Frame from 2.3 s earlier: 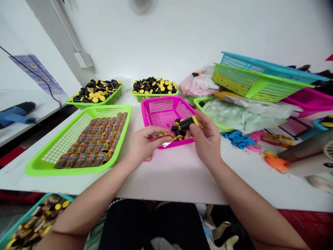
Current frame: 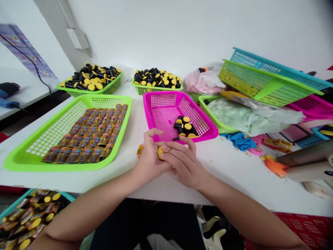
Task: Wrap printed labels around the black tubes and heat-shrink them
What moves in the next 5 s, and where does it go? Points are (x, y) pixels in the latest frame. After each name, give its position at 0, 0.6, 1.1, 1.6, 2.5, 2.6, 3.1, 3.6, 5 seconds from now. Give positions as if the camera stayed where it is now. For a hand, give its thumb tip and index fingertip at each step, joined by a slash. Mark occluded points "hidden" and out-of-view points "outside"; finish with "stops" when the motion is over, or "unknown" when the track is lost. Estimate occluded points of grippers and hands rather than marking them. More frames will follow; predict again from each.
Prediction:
black tube with yellow cap: (162, 153) (161, 154) (99, 89) hidden hidden hidden hidden hidden hidden
orange printed label sleeve: (161, 156) (157, 159) (95, 89) hidden hidden hidden hidden hidden hidden
black tube with yellow cap: hidden hidden hidden (194, 117) (193, 119) (196, 119) (195, 125) (190, 139) (172, 150)
orange printed label sleeve: hidden hidden (145, 151) (145, 151) (146, 148) (147, 150) (171, 134) (174, 141) (169, 154)
left hand: (175, 160)/(163, 138) (168, 165)/(163, 144) (113, 95)/(104, 95) unknown
right hand: (164, 163)/(159, 159) (163, 166)/(160, 161) (173, 135)/(175, 133) (190, 120)/(194, 108) (192, 123)/(193, 115) (194, 123)/(197, 114) (199, 132)/(203, 121) (197, 141)/(193, 130) (168, 161)/(173, 145)

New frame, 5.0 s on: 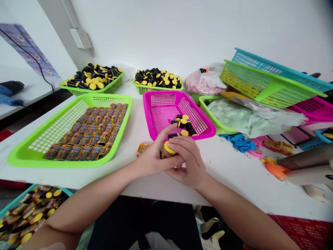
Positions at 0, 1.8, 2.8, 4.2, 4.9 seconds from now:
black tube with yellow cap: hidden (197, 109) (209, 114) (189, 142) (183, 141)
orange printed label sleeve: hidden (144, 150) (149, 151) (173, 151) (172, 149)
left hand: (181, 158)/(175, 123) (113, 101)/(108, 103) (135, 157)/(149, 147) (177, 154)/(173, 163) (176, 152)/(171, 162)
right hand: (165, 160)/(169, 145) (195, 113)/(201, 105) (206, 116)/(211, 112) (193, 144)/(189, 133) (185, 134)/(179, 135)

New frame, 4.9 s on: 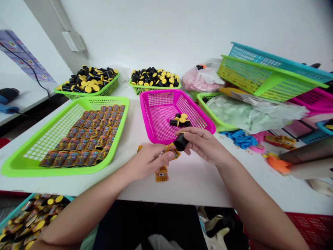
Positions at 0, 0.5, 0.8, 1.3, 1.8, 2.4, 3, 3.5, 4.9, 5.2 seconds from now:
black tube with yellow cap: (182, 142) (177, 144) (173, 141) (183, 134) (179, 139) (178, 144) (179, 140) (168, 143) (163, 151) (161, 150)
orange printed label sleeve: (171, 150) (163, 148) (162, 146) (167, 145) (167, 145) (163, 149) (165, 145) (162, 144) (161, 155) (159, 154)
left hand: (175, 153)/(171, 163) (175, 155)/(175, 145) (173, 154)/(163, 138) (168, 146)/(165, 127) (165, 148)/(154, 119) (171, 157)/(150, 119) (170, 153)/(170, 142) (171, 153)/(168, 137) (176, 159)/(168, 133) (171, 157)/(161, 130)
right hand: (184, 134)/(177, 135) (178, 141)/(175, 136) (175, 137)/(174, 134) (188, 130)/(184, 125) (184, 136)/(179, 131) (180, 150)/(178, 136) (179, 141)/(179, 133) (170, 154)/(176, 142) (164, 160)/(161, 148) (162, 159)/(156, 151)

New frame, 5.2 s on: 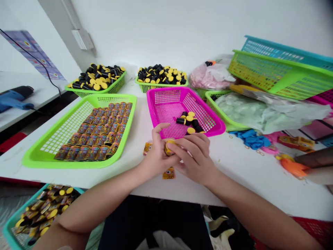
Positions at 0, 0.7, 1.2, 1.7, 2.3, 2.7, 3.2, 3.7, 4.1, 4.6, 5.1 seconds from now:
black tube with yellow cap: (170, 148) (169, 153) (94, 93) hidden hidden hidden hidden hidden hidden hidden hidden
orange printed label sleeve: (168, 151) (167, 158) (92, 94) hidden hidden hidden hidden hidden hidden hidden hidden
orange printed label sleeve: (169, 172) (169, 172) (169, 172) (169, 172) (164, 192) (178, 141) (184, 149) (176, 141) (166, 131) (186, 151) (175, 152)
black tube with yellow cap: hidden hidden (195, 129) (201, 116) (218, 117) (211, 122) (201, 140) (196, 140) (189, 151) (200, 142) (191, 145)
left hand: (180, 155)/(170, 127) (180, 161)/(169, 140) (104, 100)/(100, 96) (113, 93)/(108, 95) (162, 211)/(169, 201) (188, 146)/(187, 138) (180, 153)/(175, 123) (186, 150)/(170, 119) (174, 133)/(163, 118) (179, 157)/(190, 147) (184, 160)/(184, 134)
right hand: (171, 156)/(166, 148) (171, 166)/(165, 157) (192, 133)/(193, 129) (197, 118)/(198, 110) (215, 117)/(223, 109) (212, 124)/(213, 117) (209, 135)/(202, 129) (196, 146)/(202, 134) (184, 159)/(197, 153) (204, 146)/(206, 131) (192, 149)/(196, 135)

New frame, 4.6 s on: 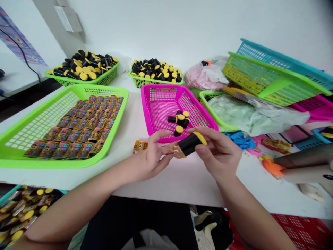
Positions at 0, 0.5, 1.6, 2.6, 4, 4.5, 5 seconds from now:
orange printed label sleeve: (176, 151) (165, 152) (168, 155) (163, 160) hidden hidden hidden
black tube with yellow cap: (191, 143) (182, 146) (170, 150) (164, 156) hidden hidden hidden
black tube with yellow cap: hidden hidden hidden hidden (184, 127) (184, 126) (237, 108)
left hand: (169, 158)/(181, 147) (173, 161)/(174, 134) (181, 161)/(166, 123) (175, 162)/(165, 133) (91, 96)/(86, 94) (132, 145)/(141, 140) (130, 163)/(148, 153)
right hand: (195, 147)/(198, 131) (183, 150)/(187, 135) (164, 163)/(167, 147) (168, 170)/(161, 162) (184, 130)/(184, 121) (184, 132)/(186, 120) (238, 110)/(240, 106)

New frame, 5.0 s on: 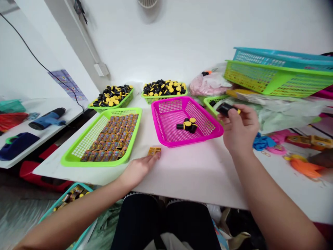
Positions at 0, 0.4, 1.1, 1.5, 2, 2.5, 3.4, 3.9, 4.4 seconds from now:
black tube with yellow cap: (228, 110) (204, 122) (184, 145) (176, 148) (173, 143) (168, 146) (119, 149) hidden hidden
orange printed label sleeve: (155, 151) (172, 141) (174, 150) (170, 149) (171, 147) (167, 149) (118, 150) hidden hidden
black tube with yellow cap: hidden hidden hidden hidden hidden hidden (177, 131) (173, 131) (191, 127)
left hand: (146, 165)/(160, 156) (179, 144)/(179, 144) (173, 156)/(165, 124) (180, 156)/(167, 124) (180, 151)/(168, 128) (178, 153)/(168, 136) (126, 147)/(124, 145) (153, 163)/(157, 157) (157, 157)/(160, 152)
right hand: (228, 111)/(232, 108) (205, 124)/(207, 115) (186, 146)/(183, 137) (176, 154)/(175, 141) (174, 154)/(170, 142) (170, 159)/(167, 145) (190, 128)/(189, 122) (173, 134)/(168, 131) (187, 130)/(189, 121)

